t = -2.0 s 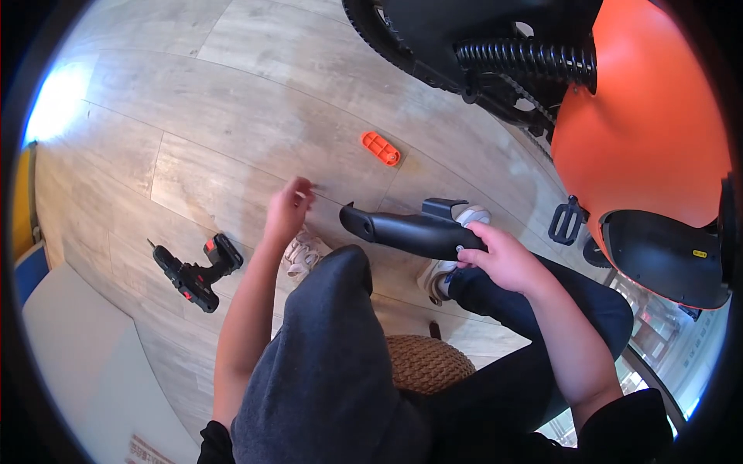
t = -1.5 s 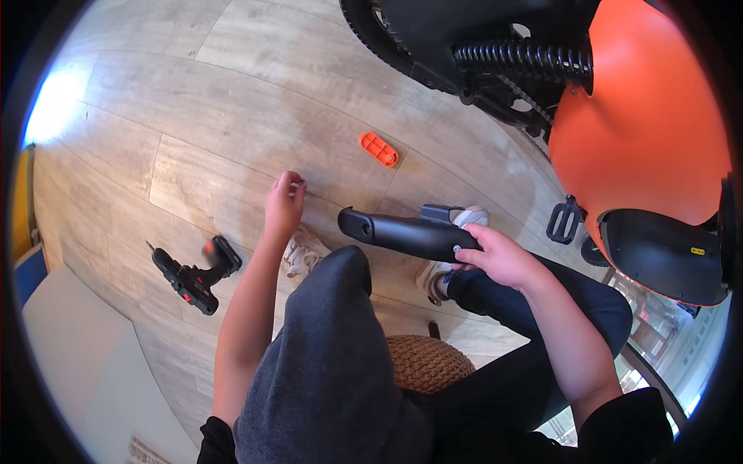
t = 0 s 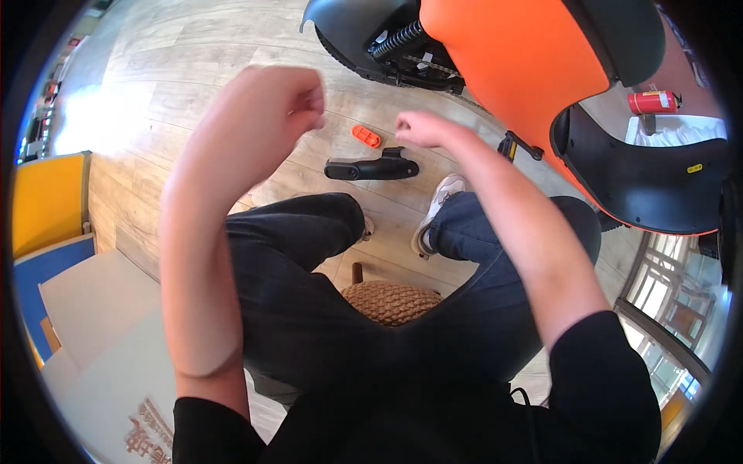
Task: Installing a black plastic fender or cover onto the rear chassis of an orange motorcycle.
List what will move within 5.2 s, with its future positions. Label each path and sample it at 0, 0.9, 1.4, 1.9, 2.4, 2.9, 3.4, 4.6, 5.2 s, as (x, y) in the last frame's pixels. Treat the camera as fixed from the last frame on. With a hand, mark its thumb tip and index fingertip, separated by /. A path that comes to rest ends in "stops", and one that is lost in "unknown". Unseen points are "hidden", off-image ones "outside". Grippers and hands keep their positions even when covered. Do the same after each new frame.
black plastic cover: (371, 169) (371, 169) (371, 169) (371, 169) (371, 169) (371, 169) (371, 169) (367, 160) (351, 125)
left hand: (316, 116)/(308, 110) (381, 157)/(358, 156) (359, 171)/(330, 167) (357, 169)/(326, 167) (348, 163)/(325, 162) (322, 159)/(311, 156) (295, 116)/(259, 129) (319, 128)/(291, 135) (315, 162)/(301, 149)
right hand: (399, 140)/(400, 130) (404, 165)/(402, 161) (460, 176)/(456, 176) (465, 186)/(456, 184) (458, 188)/(451, 188) (450, 195)/(449, 192) (433, 162)/(430, 164) (402, 173)/(404, 162) (402, 139)/(403, 135)

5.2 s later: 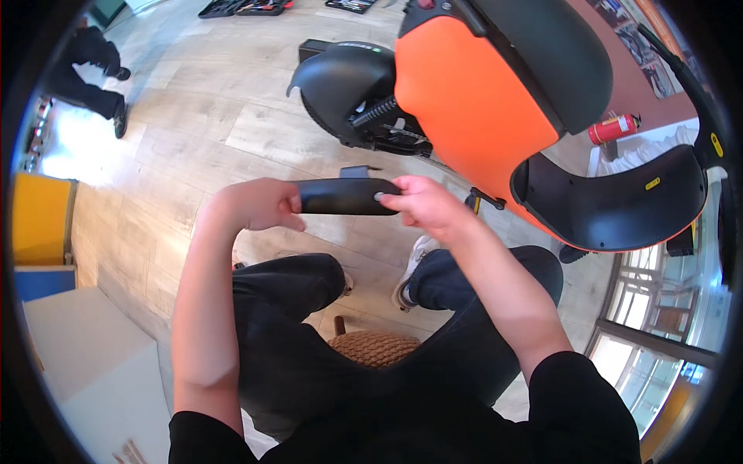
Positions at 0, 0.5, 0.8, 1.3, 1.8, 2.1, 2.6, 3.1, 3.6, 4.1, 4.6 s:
black plastic cover: (341, 196) (329, 199) (330, 191) (355, 176) (361, 169) (344, 168) (347, 170) (340, 168) (335, 173) (338, 168) (345, 153)
left hand: (304, 225)/(291, 211) (277, 201)/(275, 162) (259, 198)/(265, 176) (292, 183)/(295, 170) (302, 181)/(302, 162) (278, 182)/(279, 163) (271, 179)/(272, 170) (274, 173)/(275, 163) (265, 175)/(264, 165) (271, 164)/(275, 148) (263, 142)/(263, 139)
right hand: (379, 203)/(379, 199) (366, 216)/(364, 215) (388, 199)/(382, 198) (415, 185)/(411, 179) (421, 176)/(417, 166) (399, 172)/(394, 165) (404, 177)/(393, 164) (404, 166)/(398, 162) (394, 187)/(384, 176) (401, 172)/(397, 165) (431, 161)/(423, 149)

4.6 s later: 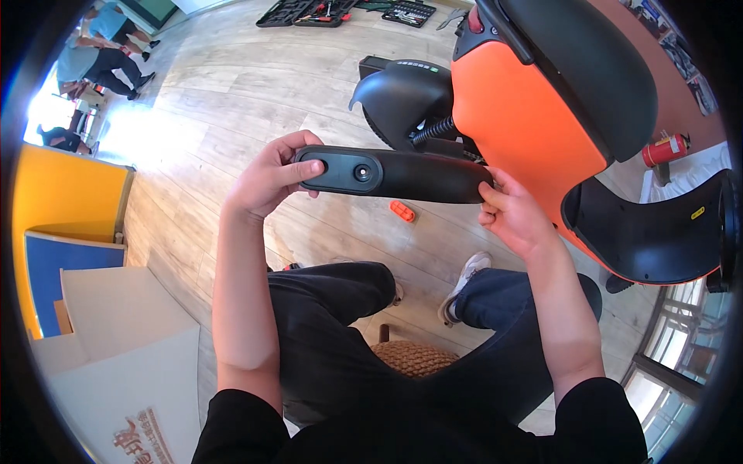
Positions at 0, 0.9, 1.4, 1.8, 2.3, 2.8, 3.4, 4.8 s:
black plastic cover: (397, 175) (409, 232) (414, 223) (416, 219) (409, 206) (412, 224) (416, 239) (395, 245)
left hand: (321, 160)/(322, 157) (351, 236)/(353, 224) (362, 223)/(356, 213) (362, 214)/(364, 209) (351, 215)/(361, 204) (369, 230)/(379, 219) (393, 238)/(399, 221) (397, 236)/(399, 224)
right hand: (481, 183)/(474, 171) (473, 245)/(474, 236) (474, 236)/(476, 227) (473, 235)/(477, 226) (479, 209)/(478, 196) (457, 200)/(454, 193) (428, 225)/(419, 216) (420, 241)/(416, 234)

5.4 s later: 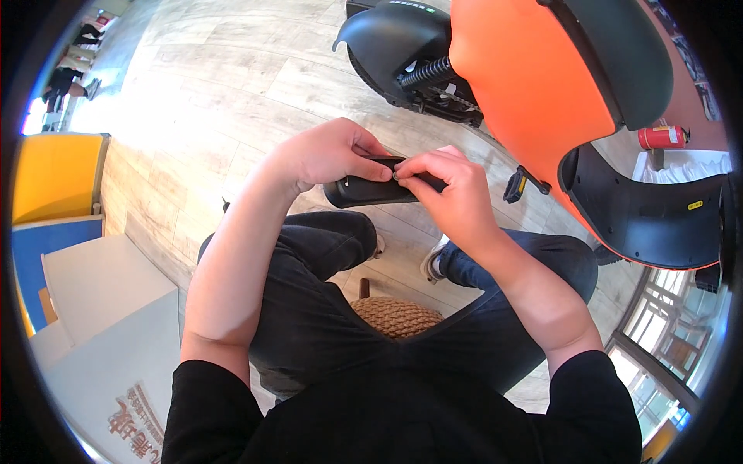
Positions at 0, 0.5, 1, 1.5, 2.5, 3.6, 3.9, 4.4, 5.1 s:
black plastic cover: (383, 189) (385, 188) (383, 190) (391, 191) (414, 162) (421, 136) (433, 128) (432, 120) (436, 120)
small silver screw: (396, 175) (401, 176) (399, 177) (405, 180) (382, 160) hidden hidden hidden hidden
left hand: (383, 177)/(386, 166) (382, 178)/(386, 165) (383, 181)/(389, 166) (386, 182)/(394, 168) (374, 156)/(358, 145) (392, 133)/(377, 112) (408, 125)/(378, 88) (406, 116)/(376, 86) (411, 117)/(382, 90)
right hand: (407, 182)/(406, 173) (414, 181)/(413, 174) (410, 183)/(411, 172) (411, 187)/(412, 178) (478, 120)/(480, 115) (470, 156)/(475, 145) (479, 151)/(487, 143) (476, 143)/(484, 135) (481, 140)/(487, 135)

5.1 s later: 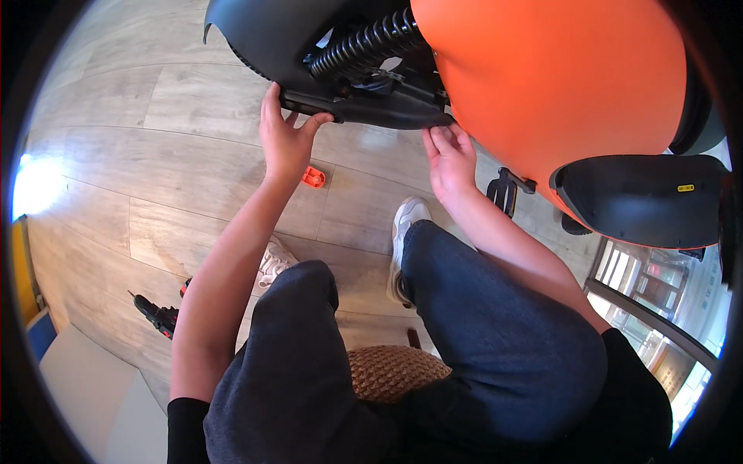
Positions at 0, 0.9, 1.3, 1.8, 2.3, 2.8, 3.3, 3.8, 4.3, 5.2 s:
black plastic cover: (369, 111) (368, 109) (350, 192) (345, 240) (345, 236) (288, 228) (262, 204) (262, 184) (284, 180) (304, 196)
small orange plastic cap: (312, 176) (312, 176) (312, 176) (312, 176) (312, 176) (312, 176) (308, 179) (315, 220) (306, 234) (342, 208)
small silver screw: hidden hidden hidden hidden hidden hidden (241, 250) (259, 223) (279, 214) (294, 228)
left hand: (330, 114)/(281, 82) (319, 111)/(289, 82) (300, 205)/(287, 183) (303, 254)/(295, 238) (305, 250)/(303, 238) (252, 251)/(246, 239) (241, 256)/(241, 245) (257, 239)/(258, 218) (277, 237)/(275, 209) (292, 247)/(292, 220)
right hand: (436, 129)/(443, 120) (439, 127)/(448, 122) (415, 181)/(419, 167) (395, 241)/(390, 227) (390, 241)/(385, 224) (345, 184)/(341, 173) (327, 198)/(317, 185) (334, 202)/(322, 207) (323, 209)/(306, 215) (350, 203)/(346, 193)

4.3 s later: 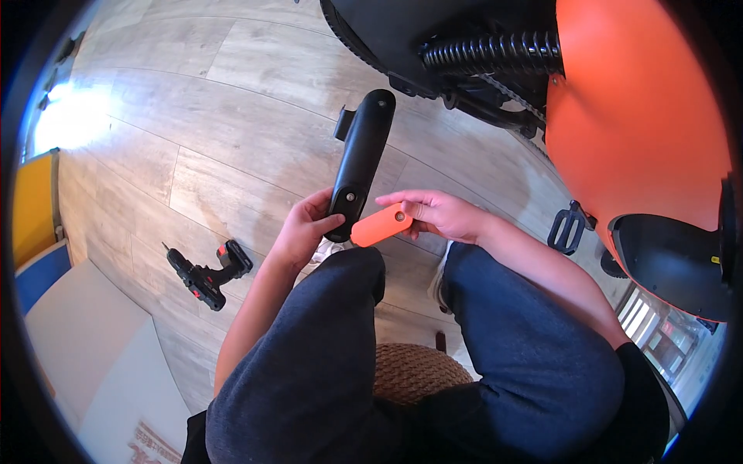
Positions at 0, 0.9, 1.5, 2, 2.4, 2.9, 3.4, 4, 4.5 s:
black plastic cover: (361, 162) (377, 183) (395, 192) (395, 192) (392, 196) (388, 201) (389, 203) (388, 210) (389, 210)
small orange plastic cap: (382, 225) (411, 203) (428, 196) (428, 196) (428, 196) (428, 196) (428, 196) hidden hidden
small silver screw: (349, 196) (360, 213) hidden hidden hidden hidden hidden hidden hidden
left hand: (343, 219)/(345, 190) (355, 232)/(358, 204) (369, 237)/(371, 208) (367, 242)/(369, 212) (368, 240)/(370, 210) (368, 242)/(371, 212) (367, 241)/(372, 212) (368, 247)/(375, 215) (368, 248)/(375, 217)
right hand: (401, 203)/(380, 205) (418, 198)/(416, 188) (384, 228)/(385, 223) (385, 230)/(389, 227) (387, 229)/(389, 226) (389, 229)/(388, 223) (389, 230)/(389, 225) (390, 234)/(393, 230) (395, 238)/(395, 235)

